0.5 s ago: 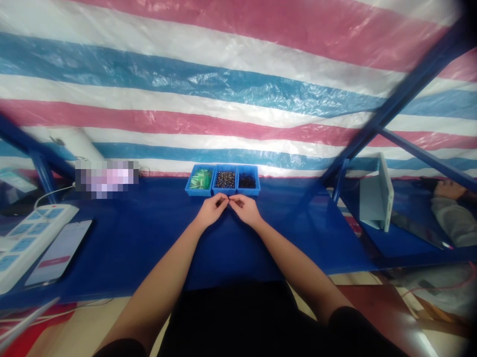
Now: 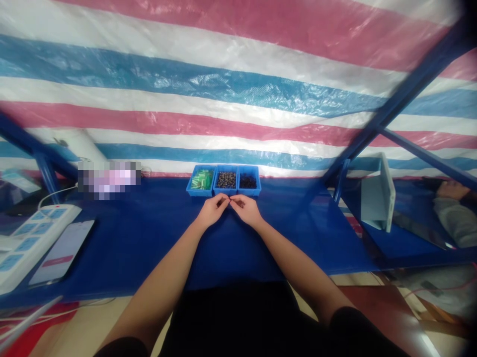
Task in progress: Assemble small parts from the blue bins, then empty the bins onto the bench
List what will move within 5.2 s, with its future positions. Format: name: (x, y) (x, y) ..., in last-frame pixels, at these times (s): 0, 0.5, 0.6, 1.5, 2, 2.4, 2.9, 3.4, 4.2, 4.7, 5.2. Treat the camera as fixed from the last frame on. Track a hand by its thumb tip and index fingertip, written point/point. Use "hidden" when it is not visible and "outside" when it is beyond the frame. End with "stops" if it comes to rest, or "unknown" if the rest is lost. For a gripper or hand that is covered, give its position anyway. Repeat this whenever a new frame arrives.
right hand: (232, 203)/(230, 199) (232, 203)/(230, 199) (232, 203)/(230, 199) (232, 203)/(231, 199) (232, 202)/(231, 199) (233, 200)/(232, 197) (234, 200)/(230, 196) (220, 218)/(219, 217) (233, 204)/(230, 201) stops

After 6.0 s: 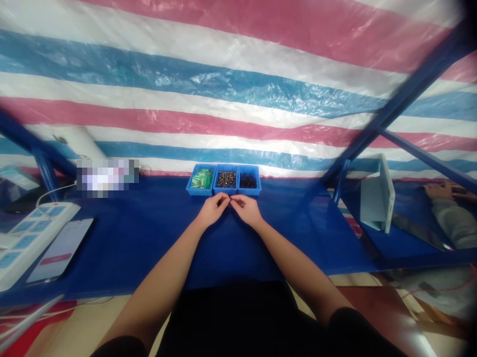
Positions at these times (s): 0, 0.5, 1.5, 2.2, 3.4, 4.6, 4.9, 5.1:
left hand: (229, 200)/(231, 201) (229, 200)/(230, 203) (229, 200)/(230, 202) (227, 202)/(218, 206) (229, 207)/(231, 185) (240, 232)/(242, 192) (239, 237)/(245, 196) (236, 216)/(240, 197)
right hand: (233, 202)/(230, 198) (233, 203)/(231, 199) (233, 202)/(231, 198) (232, 202)/(239, 209) (232, 211)/(236, 182) (238, 233)/(222, 201) (239, 238)/(222, 204) (235, 217)/(227, 196)

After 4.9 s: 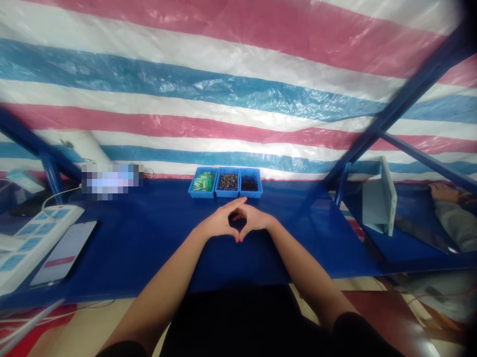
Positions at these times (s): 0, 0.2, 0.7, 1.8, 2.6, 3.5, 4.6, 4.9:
blue plastic bin: (203, 183) (203, 183) (203, 183) (201, 183) (238, 188) (234, 196) (201, 184) (202, 183)
bunch of green packets: (203, 182) (203, 182) (204, 182) (201, 183) (240, 192) (237, 207) (225, 234) (225, 234)
left hand: (241, 239)/(246, 199) (238, 218)/(242, 199) (212, 196)/(200, 189) (212, 193)/(195, 191) (234, 209)/(230, 203) (221, 205)/(227, 190) (189, 193)/(181, 190) (194, 189)/(189, 188)
right hand: (241, 241)/(224, 207) (237, 220)/(228, 199) (241, 203)/(235, 204) (241, 202)/(237, 195) (259, 185)/(247, 185) (250, 192)/(235, 192) (241, 200)/(232, 200) (246, 195)/(237, 199)

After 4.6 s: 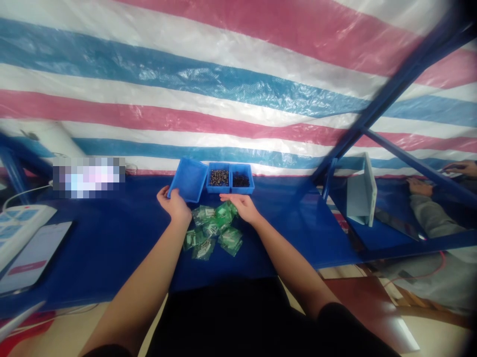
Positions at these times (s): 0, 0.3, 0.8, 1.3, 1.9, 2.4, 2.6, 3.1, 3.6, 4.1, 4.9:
blue plastic bin: (189, 180) (190, 179) (191, 180) (191, 180) (192, 178) (199, 177) stops
blue plastic bin: (241, 178) (241, 178) (242, 179) (242, 178) (242, 179) (250, 175) (244, 173) (207, 182) (223, 186) (217, 181) (205, 187)
bunch of green packets: (213, 231) (213, 231) (213, 231) (230, 222) (228, 215) stops
bunch of small black parts: (241, 179) (241, 179) (240, 180) (240, 179) (239, 180) (248, 176) (242, 175) (206, 186) (222, 198) (216, 195) (206, 202)
left hand: (176, 190)/(167, 187) (181, 186)/(176, 185) (192, 193)/(179, 183) (232, 240)/(233, 213) (201, 199)/(195, 187) (209, 192)/(202, 183) (219, 186)/(217, 180) (205, 191)/(187, 176) (217, 202)/(205, 180) (210, 200)/(199, 177) (198, 204)/(188, 181)
right hand: (230, 196)/(221, 197) (235, 191)/(226, 195) (250, 185)/(255, 179) (250, 183)/(249, 182) (250, 182)/(249, 180) (262, 180)/(259, 179) (258, 180)/(254, 178) (240, 188)/(234, 192) (239, 188)/(230, 196) stops

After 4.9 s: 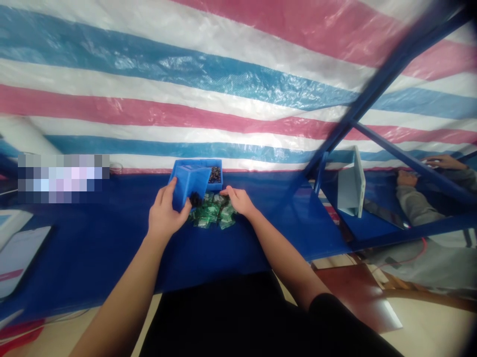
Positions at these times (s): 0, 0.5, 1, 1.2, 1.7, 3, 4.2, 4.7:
blue plastic bin: (213, 175) (213, 175) (213, 175) (213, 175) hidden (213, 175) (197, 176) (214, 189)
blue plastic bin: (191, 184) (193, 185) (216, 181) (225, 178) (221, 179) (245, 169) (226, 168) (226, 168)
bunch of small black parts: (196, 200) (196, 200) (221, 205) (221, 205) (221, 205) (221, 205) (221, 205) hidden
bunch of small metal parts: (215, 175) (215, 175) hidden hidden hidden (212, 174) (196, 179) (212, 192)
left hand: (188, 202)/(176, 179) (188, 203)/(177, 180) (208, 199)/(203, 175) (214, 195)/(210, 170) (207, 197)/(198, 174) (207, 185)/(211, 185) (185, 202)/(194, 193) (195, 212)/(206, 207)

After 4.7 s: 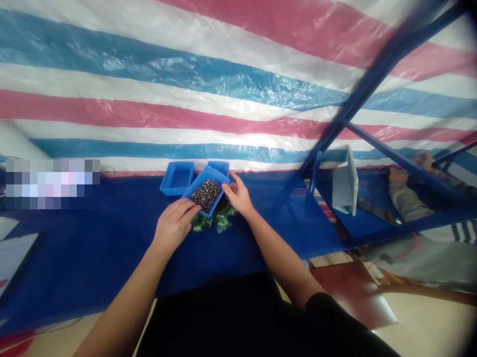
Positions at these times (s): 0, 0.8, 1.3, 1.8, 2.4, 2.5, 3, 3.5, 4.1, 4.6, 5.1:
bunch of small metal parts: (206, 194) (205, 194) (206, 193) (205, 202) (205, 203) (205, 203) (206, 203) (206, 208) (208, 218) (208, 223) (208, 223)
left hand: (190, 215)/(201, 209) (185, 212)/(190, 202) (187, 213)/(191, 201) (189, 214)/(193, 200) (190, 214)/(193, 201) (191, 214)/(193, 201) (190, 212)/(193, 200) (188, 212)/(190, 202) (187, 212)/(190, 204) (187, 214)/(190, 209) (187, 214)/(188, 211)
right hand: (225, 186)/(227, 177) (225, 189)/(230, 186) (225, 190)/(230, 186) (226, 190)/(231, 185) (226, 189)/(231, 184) (226, 189)/(231, 185) (226, 188)/(231, 183) (225, 190)/(230, 184) (225, 190)/(231, 184) (227, 190)/(233, 185) (228, 190)/(234, 186)

